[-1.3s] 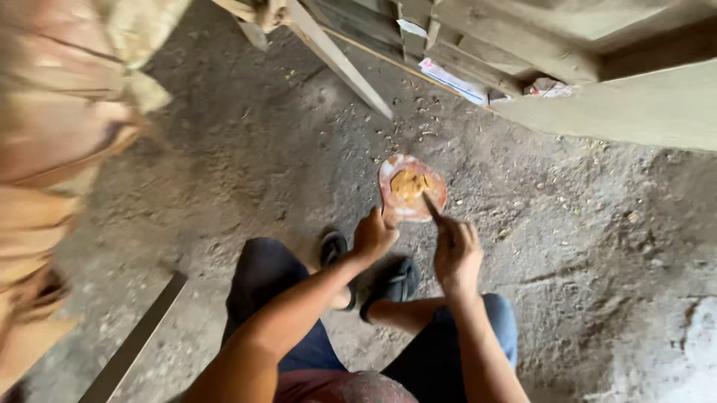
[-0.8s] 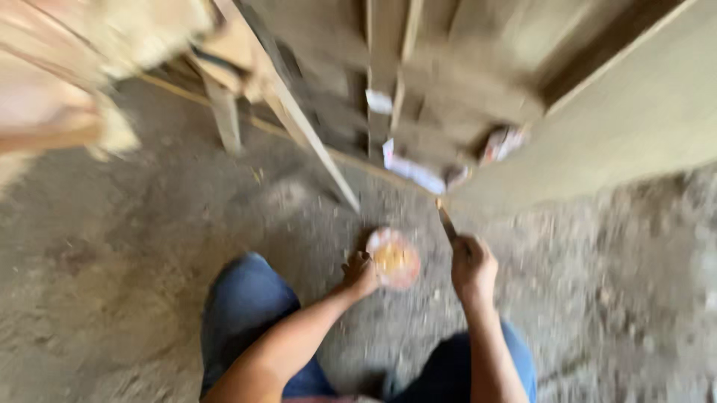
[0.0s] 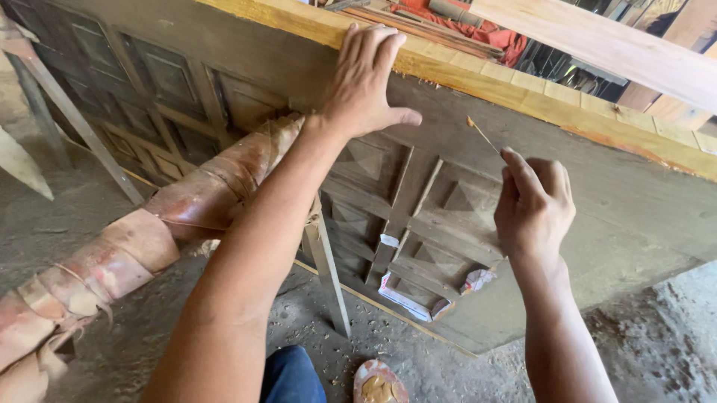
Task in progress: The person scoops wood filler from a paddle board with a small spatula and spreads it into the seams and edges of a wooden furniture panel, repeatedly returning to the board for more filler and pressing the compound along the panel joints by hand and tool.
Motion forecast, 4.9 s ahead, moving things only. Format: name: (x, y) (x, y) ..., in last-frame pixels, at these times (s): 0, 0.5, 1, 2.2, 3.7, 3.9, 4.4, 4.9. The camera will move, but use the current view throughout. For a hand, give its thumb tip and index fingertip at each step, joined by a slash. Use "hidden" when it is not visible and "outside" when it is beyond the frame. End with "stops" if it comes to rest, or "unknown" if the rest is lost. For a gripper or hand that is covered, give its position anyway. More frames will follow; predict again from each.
small metal spatula with dark handle: (499, 153) (501, 116) (501, 117) (508, 121) (475, 119) (478, 119) (527, 130) (519, 127)
left hand: (417, 120)/(398, 32) (414, 121)/(406, 36) stops
right hand: (510, 167)/(505, 154) (515, 123)/(485, 103) (510, 134)/(485, 106) (517, 134)/(494, 116) (485, 139)/(474, 114) (487, 135)/(472, 113) (532, 145)/(513, 122) (526, 141)/(502, 118)

